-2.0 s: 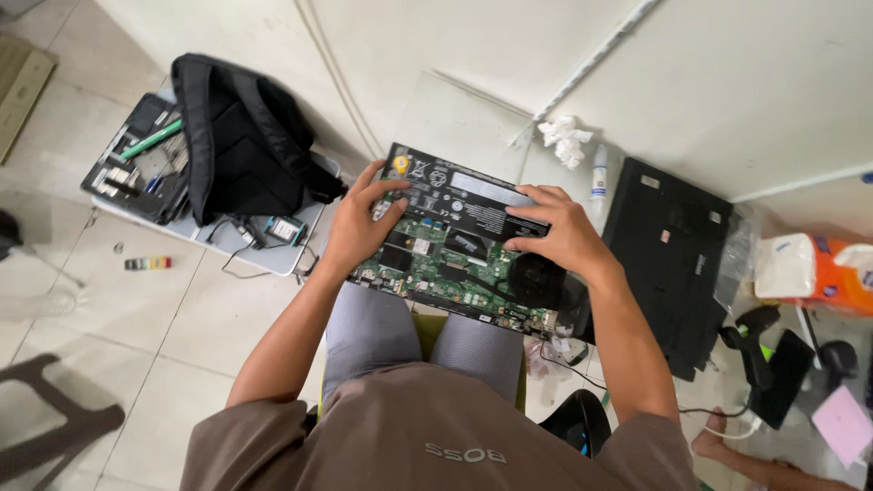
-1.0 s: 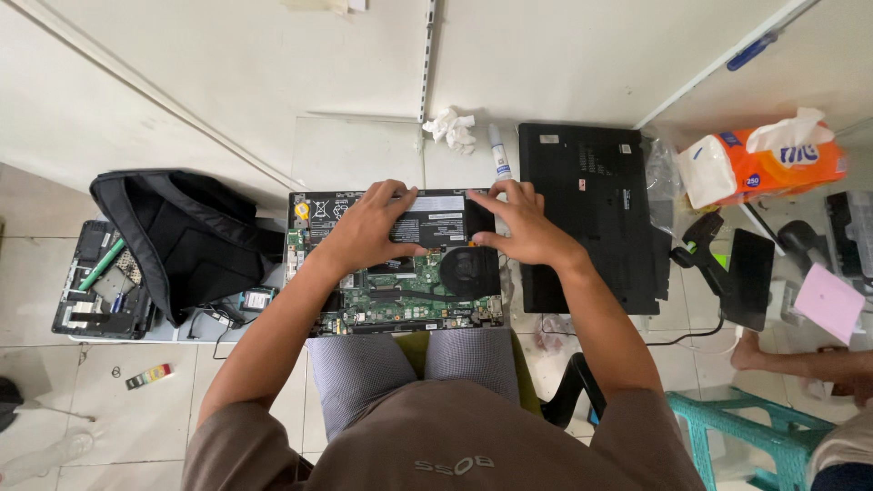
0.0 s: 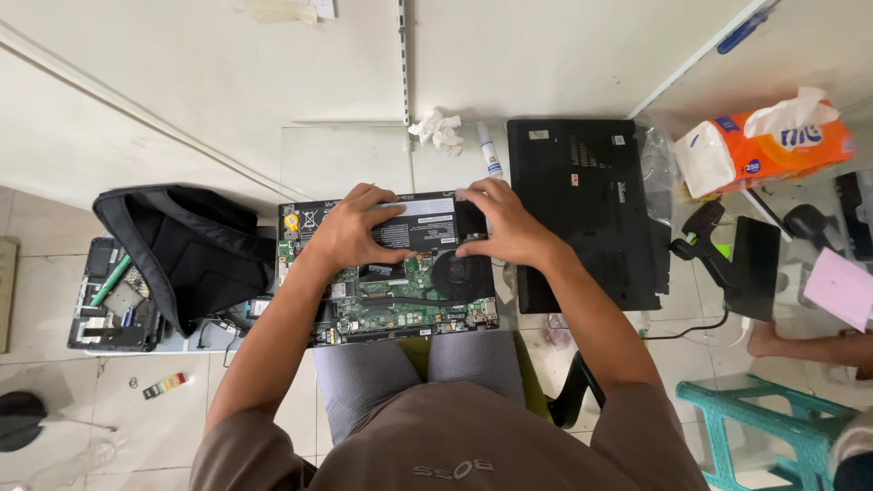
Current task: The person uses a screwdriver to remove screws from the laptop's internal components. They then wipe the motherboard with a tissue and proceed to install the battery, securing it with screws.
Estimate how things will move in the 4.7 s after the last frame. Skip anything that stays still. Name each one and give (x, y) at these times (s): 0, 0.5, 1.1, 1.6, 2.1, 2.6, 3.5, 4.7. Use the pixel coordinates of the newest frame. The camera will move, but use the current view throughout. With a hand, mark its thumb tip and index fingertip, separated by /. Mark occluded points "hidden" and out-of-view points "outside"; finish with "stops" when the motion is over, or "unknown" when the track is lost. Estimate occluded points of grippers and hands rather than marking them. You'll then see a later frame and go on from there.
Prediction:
left hand: (409, 253)/(404, 210) (409, 259)/(399, 214) (393, 278)/(385, 198) (385, 266)/(378, 206) stops
right hand: (459, 254)/(457, 197) (436, 257)/(423, 193) (436, 270)/(423, 201) (450, 261)/(455, 214) (451, 256)/(453, 213) (446, 255)/(444, 201) (444, 253)/(443, 204) (448, 247)/(448, 226)

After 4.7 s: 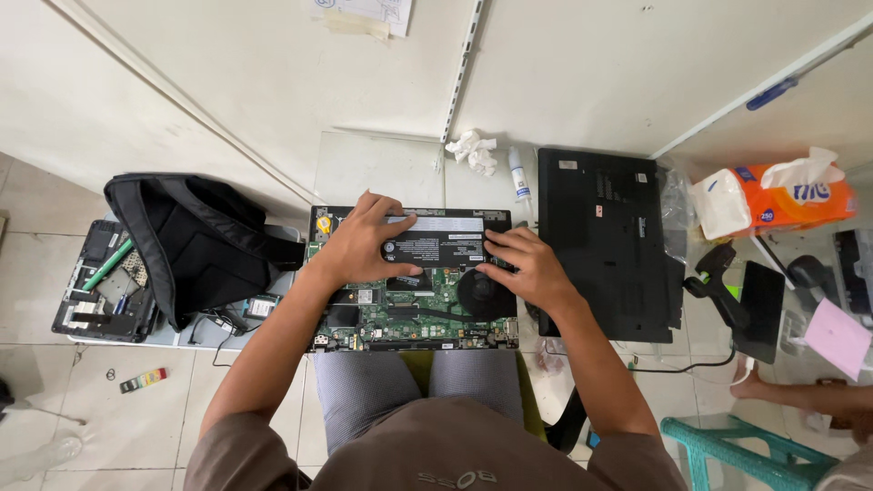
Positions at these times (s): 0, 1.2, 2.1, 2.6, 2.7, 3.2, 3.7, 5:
left hand: (415, 271)/(415, 220) (417, 271)/(419, 225) (411, 266)/(413, 229) (289, 289)/(276, 268) (309, 303)/(289, 277) (323, 305)/(320, 272) (336, 300)/(327, 265) (566, 334)/(532, 274)
right hand: (481, 264)/(482, 243) (488, 257)/(485, 251) (493, 258)/(494, 232) (473, 258)/(465, 234) (438, 261)/(427, 241) (358, 266)/(341, 250) (364, 264)/(338, 250) (659, 340)/(680, 343)

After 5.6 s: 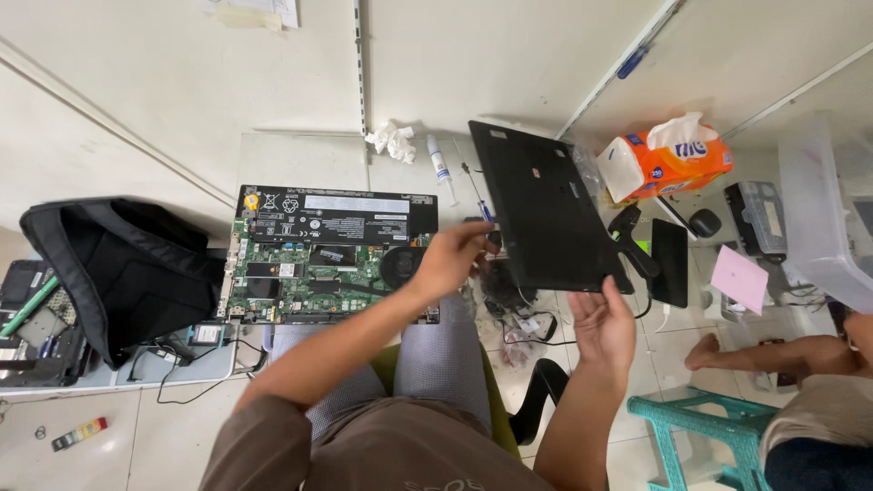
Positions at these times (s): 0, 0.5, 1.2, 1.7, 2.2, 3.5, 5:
open laptop with exposed motherboard: (331, 255) (331, 255) (331, 255) (331, 255) (331, 255) (326, 288) (348, 266)
black laptop battery: (333, 218) (333, 218) (333, 218) (333, 218) (333, 218) (370, 271) (353, 302)
black laptop bottom cover: (546, 207) (567, 212) (537, 223) stops
blue-handled screwdriver: (479, 196) (499, 180) (408, 310) (430, 312) (405, 203) (409, 286) (350, 333)
left hand: (477, 244)/(487, 230) (491, 216)/(495, 221) (428, 354)/(421, 354) (433, 351)/(438, 360) (363, 359)/(379, 358) (298, 356)/(282, 334) (305, 202)/(283, 206)
right hand: (613, 276)/(597, 274) (635, 285)/(623, 282) (574, 297)/(560, 315) (439, 298)/(422, 301) (389, 209)/(398, 209) (402, 313)/(415, 319) (336, 348)/(317, 344)

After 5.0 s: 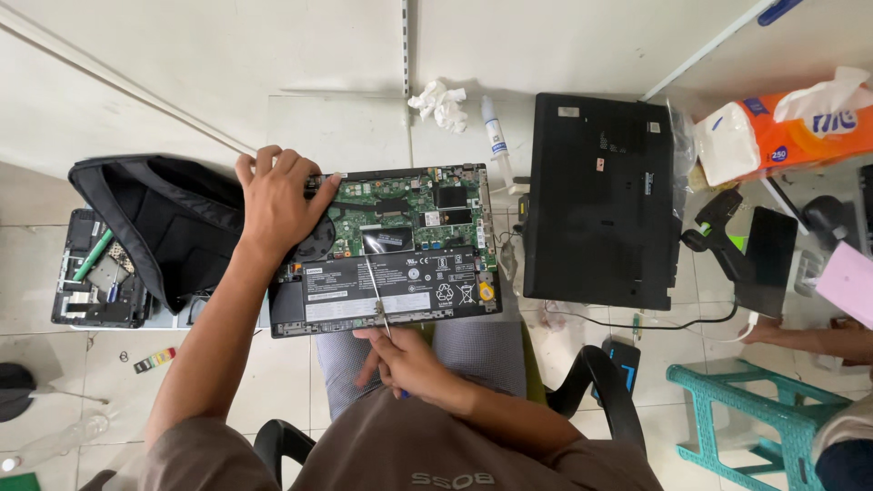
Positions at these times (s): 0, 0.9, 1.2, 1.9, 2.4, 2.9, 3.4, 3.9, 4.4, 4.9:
open laptop with exposed motherboard: (385, 248) (381, 245) (383, 245) (381, 245) (378, 248) (369, 256) stops
blue-handled screwdriver: (386, 325) (539, 272) (524, 279) (487, 254) (448, 254) (455, 333) (466, 326) (470, 322) (504, 317) (497, 324)
left hand: (337, 176)/(313, 179) (452, 273)/(454, 242) (452, 276)/(454, 242) (438, 303)/(423, 251) (363, 327)/(305, 266) (426, 344)/(429, 340) (418, 335)/(416, 330) (423, 336)/(423, 334) (382, 313)/(387, 314) (385, 320)/(390, 316)
right hand: (371, 339)/(352, 330) (516, 283)/(509, 265) (495, 274)/(495, 251) (455, 297)/(460, 244) (452, 282)/(447, 258) (469, 343)/(447, 330) (521, 323)/(510, 289) (518, 315)/(514, 301) (577, 322)/(570, 304) (563, 335)/(562, 318)

